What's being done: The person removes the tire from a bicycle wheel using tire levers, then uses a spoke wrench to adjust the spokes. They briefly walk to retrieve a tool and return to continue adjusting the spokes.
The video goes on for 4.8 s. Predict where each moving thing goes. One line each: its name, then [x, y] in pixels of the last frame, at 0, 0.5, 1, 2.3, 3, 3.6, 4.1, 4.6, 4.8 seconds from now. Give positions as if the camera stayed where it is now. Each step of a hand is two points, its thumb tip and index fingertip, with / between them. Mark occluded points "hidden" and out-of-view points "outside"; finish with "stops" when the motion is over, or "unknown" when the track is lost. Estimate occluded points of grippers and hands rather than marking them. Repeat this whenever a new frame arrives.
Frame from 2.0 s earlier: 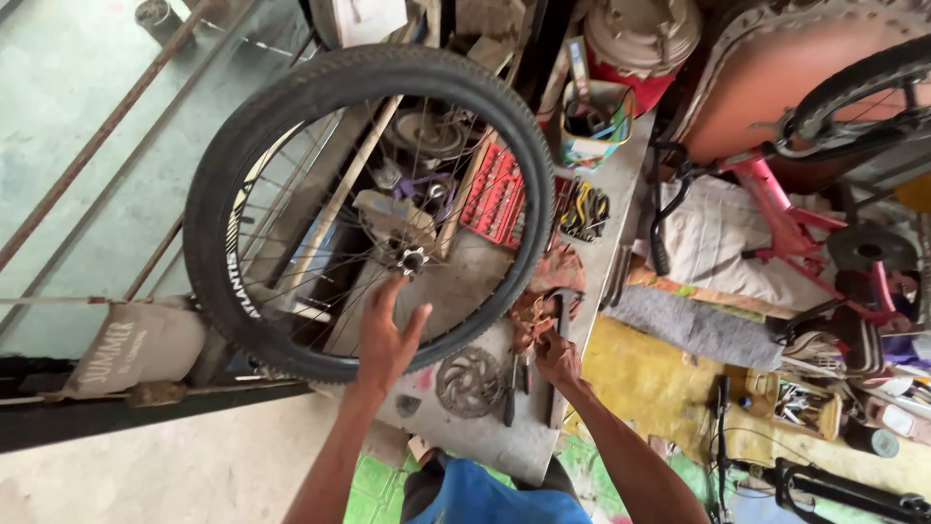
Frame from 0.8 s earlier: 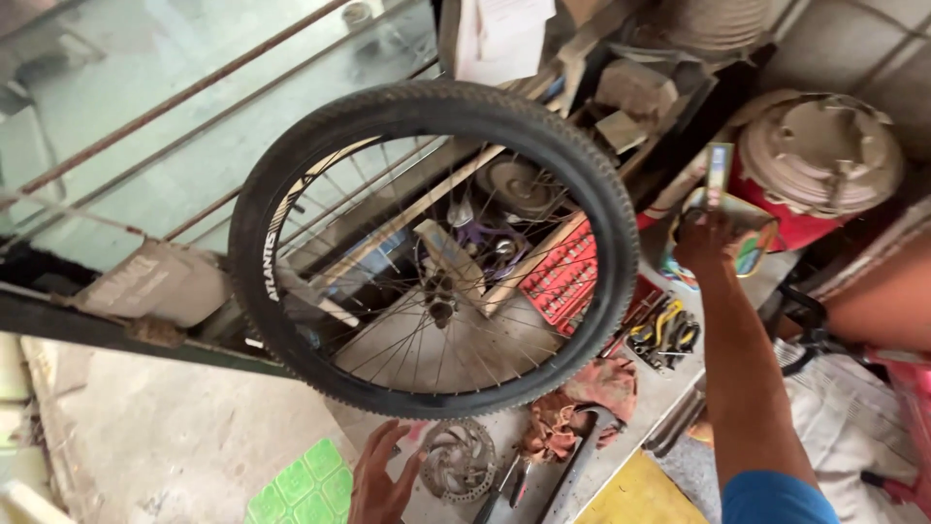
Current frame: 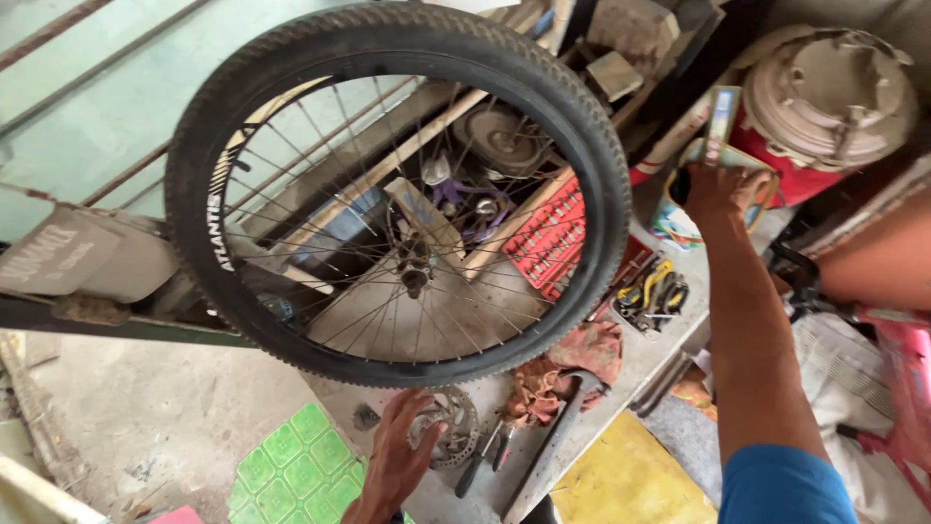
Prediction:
roll of reddish-brown sandpaper: hidden [708, 213] [606, 374] [464, 370] [471, 365] [503, 395] [492, 403] [484, 385] [464, 367]
yellow utility knife: [655, 285] [655, 285] [655, 285] [655, 285] [652, 271] [585, 400] [522, 418] [533, 395] [535, 400]
left hand: [440, 426]/[429, 398] [536, 397]/[531, 369] [618, 397]/[614, 397] [481, 364]/[468, 356] [479, 359]/[469, 348] [521, 382]/[530, 377] [518, 402]/[530, 392] [502, 385]/[503, 366] [485, 362]/[487, 348]
right hand: [696, 186]/[693, 166] [754, 252]/[764, 270] [643, 432]/[680, 402] [636, 319]/[635, 309] [627, 271]/[649, 274] [586, 441]/[566, 420] [531, 453]/[500, 454] [527, 443]/[513, 425] [541, 454]/[521, 441]

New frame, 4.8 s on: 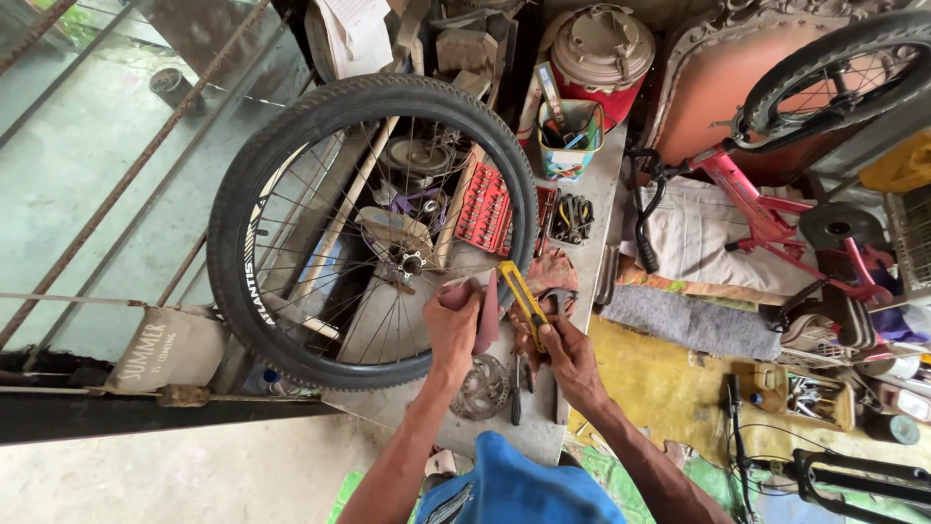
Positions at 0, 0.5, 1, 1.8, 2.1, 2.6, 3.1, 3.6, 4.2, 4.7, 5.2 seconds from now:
roll of reddish-brown sandpaper: [470, 301] [481, 299] [469, 288] [469, 282] [470, 283] [476, 292] [474, 290] [472, 313] [472, 325] [479, 318] [496, 297]
yellow utility knife: [524, 301] [527, 338] [553, 310] [513, 309] [512, 306] [509, 301] [518, 298] [594, 304] [587, 254] [566, 206] [585, 206]
left hand: [481, 289]/[478, 283] [504, 305]/[487, 291] [491, 289]/[456, 271] [474, 280]/[467, 262] [475, 283]/[468, 263] [482, 290]/[480, 268] [480, 289]/[477, 275] [488, 312]/[479, 308] [487, 321]/[476, 318] [485, 309]/[475, 311] [513, 292]/[507, 291]
right hand: [544, 327]/[529, 333] [541, 347]/[525, 336] [562, 334]/[549, 333] [519, 339]/[527, 323] [517, 336]/[526, 320] [511, 336]/[525, 337] [525, 328]/[531, 320] [599, 304]/[589, 324] [581, 249]/[573, 258] [575, 199]/[564, 213] [538, 300]/[528, 290]

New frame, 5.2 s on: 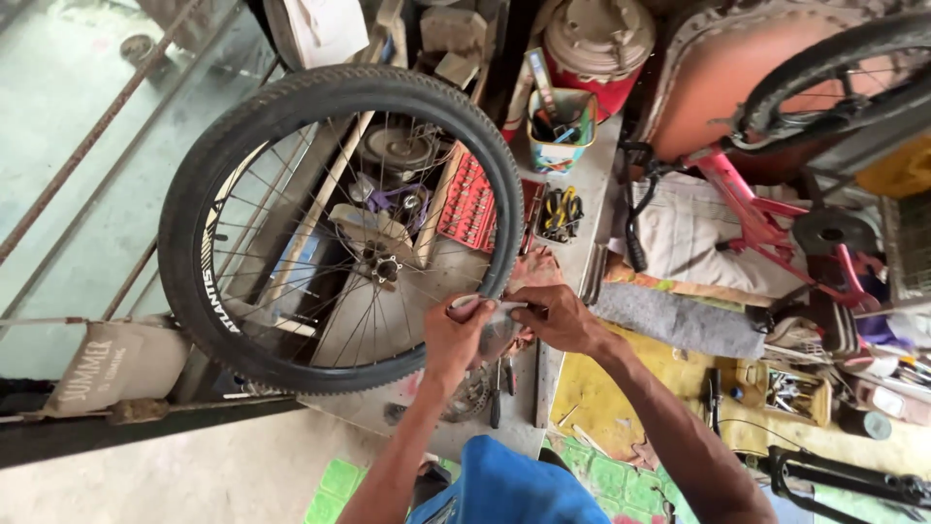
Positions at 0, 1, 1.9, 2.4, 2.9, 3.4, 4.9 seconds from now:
roll of reddish-brown sandpaper: [471, 309] [488, 280] [470, 296] [422, 269] [466, 286] [510, 290] [539, 115]
small strip of sandpaper: hidden hidden [510, 331] [517, 407] [561, 328] [543, 306] [490, 390]
left hand: [489, 304]/[483, 302] [510, 280]/[506, 278] [477, 253]/[471, 250] [435, 237]/[431, 236] [445, 239]/[464, 254] [469, 267]/[491, 272] [250, 189]/[202, 160]
right hand: [516, 313]/[505, 301] [536, 330]/[526, 311] [534, 382]/[514, 354] [547, 415]/[532, 401] [553, 333]/[554, 321] [522, 310]/[524, 298] [482, 393]/[485, 390]

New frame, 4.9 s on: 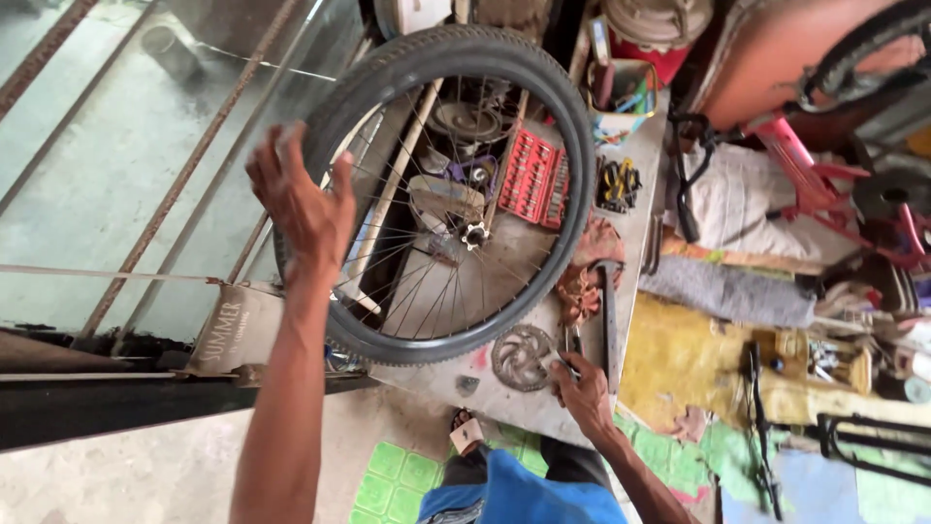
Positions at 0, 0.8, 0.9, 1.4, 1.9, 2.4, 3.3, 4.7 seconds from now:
bicycle wheel with black tire: [436, 198] [466, 217] [477, 225] [497, 230] [500, 238] [503, 239] stops
small strip of sandpaper: [559, 361] [569, 328] [572, 311] [556, 246] [564, 247] [559, 257] [561, 258] [623, 182]
left hand: [347, 159]/[301, 129] [385, 174]/[335, 157] [401, 180]/[349, 165] [496, 156]/[444, 132] [502, 180]/[452, 153] [560, 158]/[506, 126] [543, 156]/[493, 119] [546, 167]/[497, 122]
right hand: [552, 365]/[552, 362] [571, 326]/[572, 325] [567, 309]/[570, 303] [549, 239]/[555, 239] [546, 255]/[546, 259] [553, 249]/[557, 254] [555, 255]/[560, 262] [622, 184]/[618, 197]

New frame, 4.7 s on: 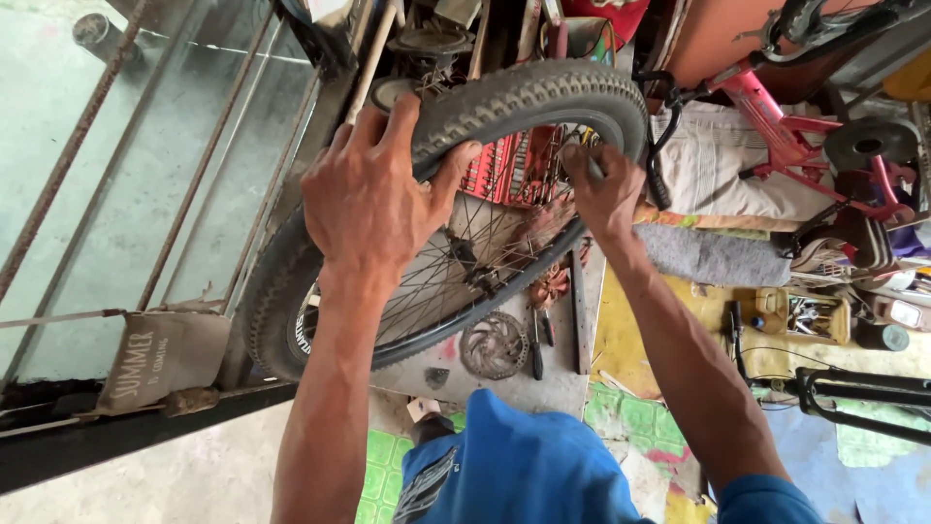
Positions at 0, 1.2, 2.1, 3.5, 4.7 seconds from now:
small strip of sandpaper: [579, 154] [529, 227] [592, 156] [598, 171] [574, 187]
right hand: [578, 156]/[576, 171] [519, 227]/[524, 237] [600, 154]/[595, 150] [594, 183]/[580, 173] [570, 205]/[559, 189]

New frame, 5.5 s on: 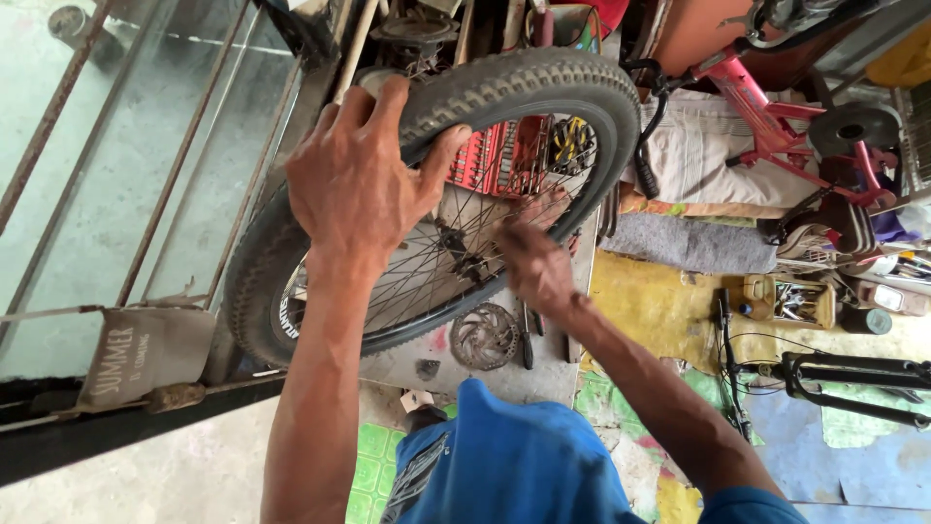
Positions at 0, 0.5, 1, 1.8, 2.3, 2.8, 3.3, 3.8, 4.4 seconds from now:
small strip of sandpaper: [502, 236] [488, 251] [489, 250] [489, 248] [476, 254] [475, 250] [481, 245] [475, 242] [490, 250]
right hand: [506, 251]/[489, 234] [505, 265]/[485, 249] [502, 271]/[483, 259] [496, 262]/[484, 248] [487, 264]/[467, 246] [499, 263]/[476, 243] [493, 259]/[473, 245] [500, 264]/[470, 250] [494, 262]/[488, 250]

